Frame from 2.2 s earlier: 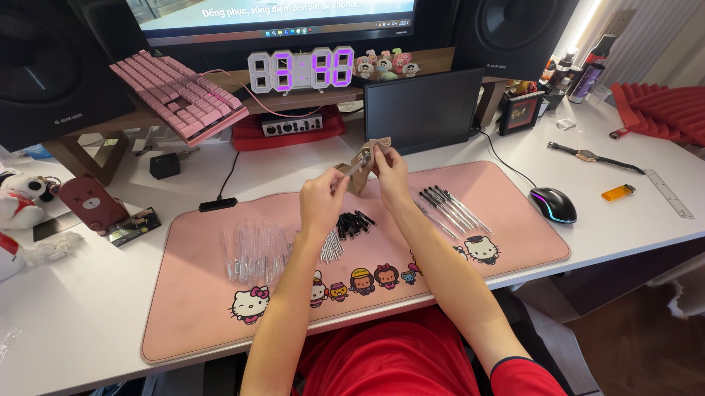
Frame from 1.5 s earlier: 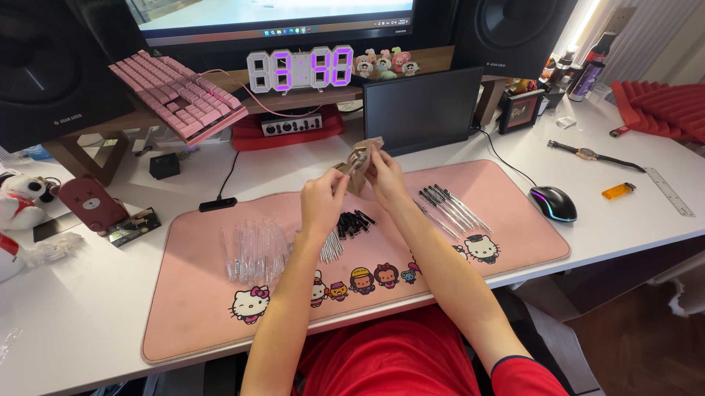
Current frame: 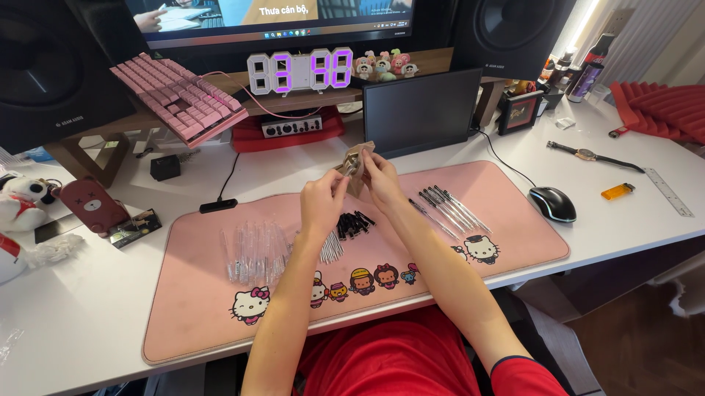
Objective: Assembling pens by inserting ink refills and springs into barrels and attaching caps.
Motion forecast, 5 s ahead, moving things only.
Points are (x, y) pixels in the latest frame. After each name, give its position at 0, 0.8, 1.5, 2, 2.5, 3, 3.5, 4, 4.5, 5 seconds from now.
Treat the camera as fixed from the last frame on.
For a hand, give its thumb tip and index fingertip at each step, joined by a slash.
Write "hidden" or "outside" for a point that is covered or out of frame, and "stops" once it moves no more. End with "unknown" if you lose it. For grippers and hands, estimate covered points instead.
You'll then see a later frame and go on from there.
brown cloth: (356, 165) (363, 166) (360, 165) (354, 168) (355, 169) (362, 163) (355, 165) (356, 167) (355, 171) (330, 179)
clear pen barrel: (348, 168) (350, 170) (341, 167) (341, 169) (343, 174) (350, 169) (344, 171) (342, 168) (312, 158) (290, 181)
left hand: (346, 178)/(345, 184) (347, 178)/(344, 180) (337, 169)/(337, 165) (325, 166)/(336, 169) (344, 178)/(343, 174) (345, 173)/(347, 178) (347, 178)/(344, 177) (341, 172)/(341, 173) (276, 151)/(294, 160) (248, 158)/(272, 163)
right hand: (361, 151)/(355, 156) (372, 148)/(369, 151) (370, 147)/(366, 152) (359, 154)/(357, 155) (353, 150)/(350, 157) (370, 142)/(366, 150) (354, 152)/(353, 159) (363, 148)/(360, 153) (371, 150)/(375, 151) (332, 188)/(331, 183)

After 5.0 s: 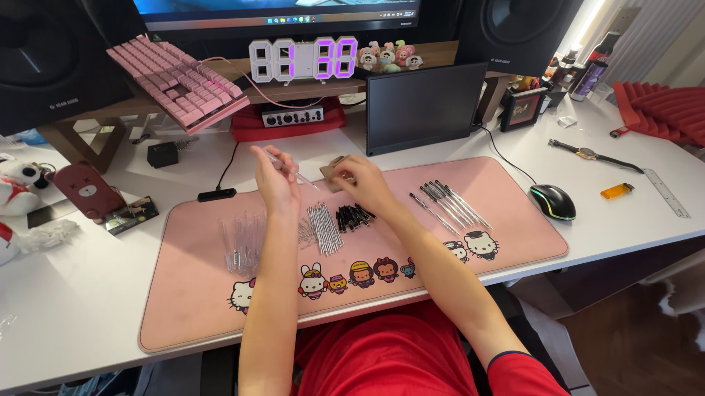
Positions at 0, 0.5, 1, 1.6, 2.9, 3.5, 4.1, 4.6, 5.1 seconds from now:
brown cloth: (334, 171) (349, 176) stops
clear pen barrel: (292, 172) (286, 168) (283, 171) (281, 170) (317, 169) (337, 180) stops
left hand: (249, 147)/(274, 153) (244, 145)/(271, 150) (243, 144)/(271, 149) (243, 146)/(271, 149) (304, 149)/(325, 155) (343, 166)/(351, 166) stops
right hand: (334, 180)/(333, 175) (305, 217)/(310, 213) (299, 212)/(304, 210) (293, 208)/(295, 206) (331, 166)/(329, 161) (354, 149)/(353, 147) (352, 153)/(352, 150) (350, 154)/(348, 156) (350, 156)/(348, 159)

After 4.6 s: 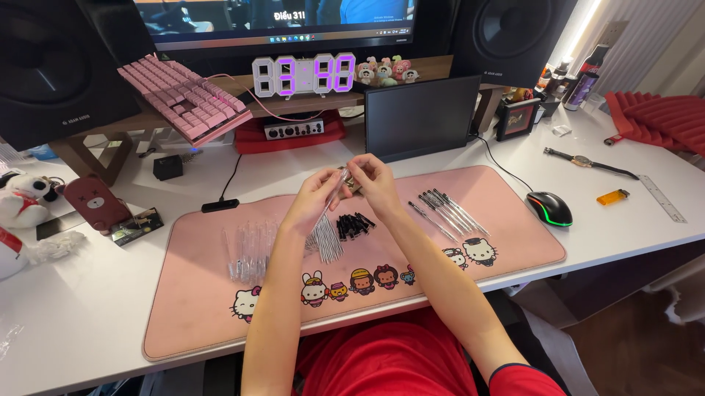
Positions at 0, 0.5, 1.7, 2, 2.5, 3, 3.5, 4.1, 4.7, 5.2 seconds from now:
clear pen barrel: (334, 192) (335, 190) (333, 186) (333, 186) (333, 184) (334, 187) (345, 176) (364, 164) (322, 162) (317, 164)
left hand: (340, 173)/(349, 173) (339, 172)/(349, 172) (334, 172)/(345, 170) (334, 172)/(344, 170) (333, 172)/(344, 170) (337, 171)/(346, 172) (339, 170)/(351, 173) (338, 172)/(348, 175) (276, 158)/(305, 156) (277, 159)/(305, 157)
right hand: (349, 164)/(347, 166) (349, 166)/(347, 169) (347, 164)/(342, 166) (346, 166)/(341, 164) (345, 171)/(340, 165) (342, 171)/(338, 166) (362, 154)/(356, 149) (389, 144)/(384, 140) (348, 165)/(351, 158) (344, 168)/(346, 161)

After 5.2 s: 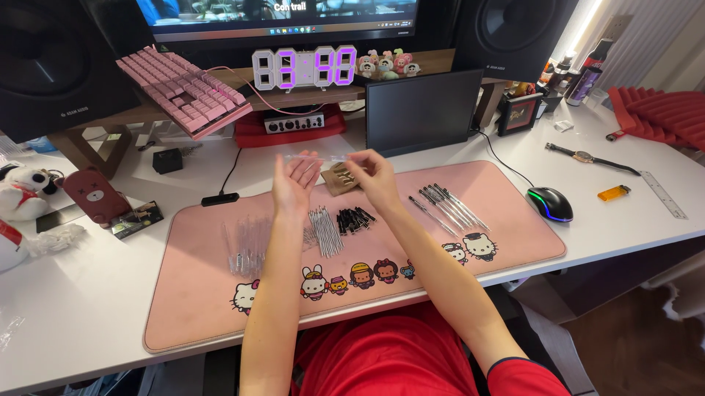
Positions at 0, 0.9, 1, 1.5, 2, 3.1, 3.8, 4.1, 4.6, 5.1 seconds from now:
brown cloth: (340, 177) (340, 177) (340, 177) (340, 177) (340, 177) (340, 177) (340, 177) (340, 177) (335, 175) (355, 165)
clear pen barrel: (317, 158) (338, 181) (332, 178) (254, 185) (203, 271) hidden (369, 254) stops
white ink refill: hidden hidden hidden hidden hidden (352, 185) (351, 184) (341, 166) (302, 141) (322, 147)
left hand: (277, 153)/(305, 151) (342, 173)/(342, 170) (335, 170)/(335, 165) (258, 188)/(253, 187) (204, 267)/(200, 271) (322, 254)/(322, 249) (364, 230)/(352, 227) (348, 174)/(347, 175) (301, 154)/(316, 151) (321, 161)/(322, 158)
right hand: (344, 163)/(347, 156) (356, 159)/(351, 160) (344, 177)/(343, 177) (328, 209)/(336, 212) (316, 205)/(327, 207) (350, 160)/(354, 163) (355, 154)/(355, 157) (340, 152)/(343, 154) (324, 188)/(335, 173) (356, 147)/(356, 146)

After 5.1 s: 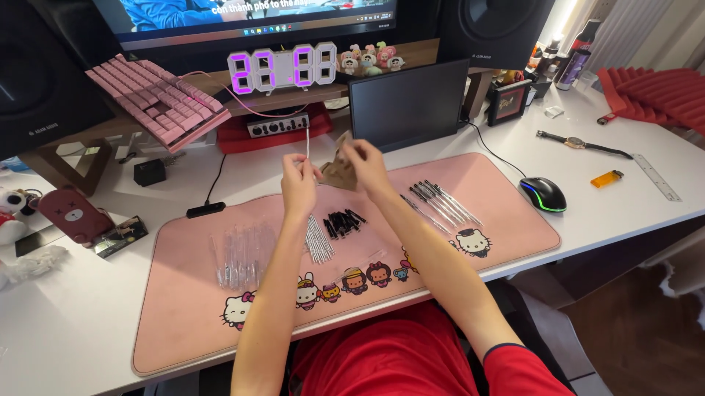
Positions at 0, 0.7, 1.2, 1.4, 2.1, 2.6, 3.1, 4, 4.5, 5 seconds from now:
white ink refill: (307, 148) (335, 162) (339, 166) (342, 156) (340, 169) (332, 169) (336, 169) (335, 173) (329, 170) (340, 150)
left hand: (307, 164)/(307, 161) (333, 171)/(333, 172) (336, 172)/(334, 174) (337, 171)/(336, 174) (342, 174)/(339, 170) (337, 170)/(337, 165) (344, 168)/(343, 158) (339, 168)/(341, 174) (335, 171)/(331, 170) (332, 174)/(331, 170)
right hand: (343, 146)/(342, 145) (338, 154)/(337, 162) (350, 145)/(346, 157) (347, 147)/(343, 157) (361, 143)/(354, 147) (361, 143)/(352, 144) (354, 147)/(346, 149) (339, 152)/(336, 159) (350, 142)/(349, 152) (336, 153)/(336, 161)

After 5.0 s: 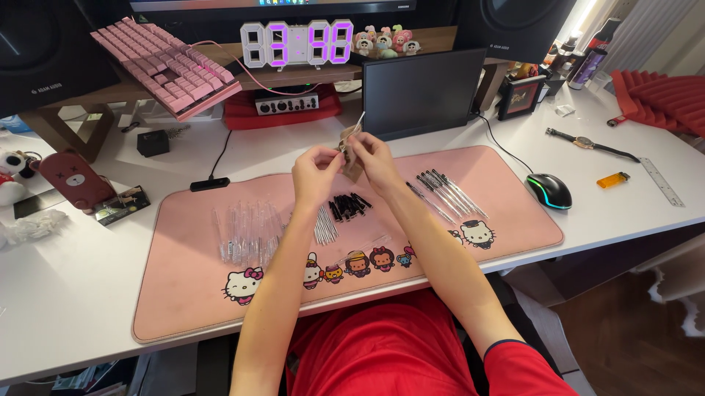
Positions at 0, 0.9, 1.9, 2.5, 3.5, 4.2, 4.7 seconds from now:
white ink refill: (351, 133) (352, 148) (350, 150) (349, 151) (352, 131) (352, 145) (338, 129)
left hand: (342, 157)/(341, 153) (346, 158)/(344, 159) (345, 159)/(342, 161) (342, 160)/(341, 164) (340, 158)/(339, 161) (338, 157)/(337, 161) (325, 150)/(325, 154)
right hand: (347, 136)/(346, 144) (365, 125)/(362, 134) (364, 129)/(361, 136) (362, 130)/(358, 136) (345, 141)/(345, 151) (377, 124)/(373, 128) (362, 134)/(375, 128)

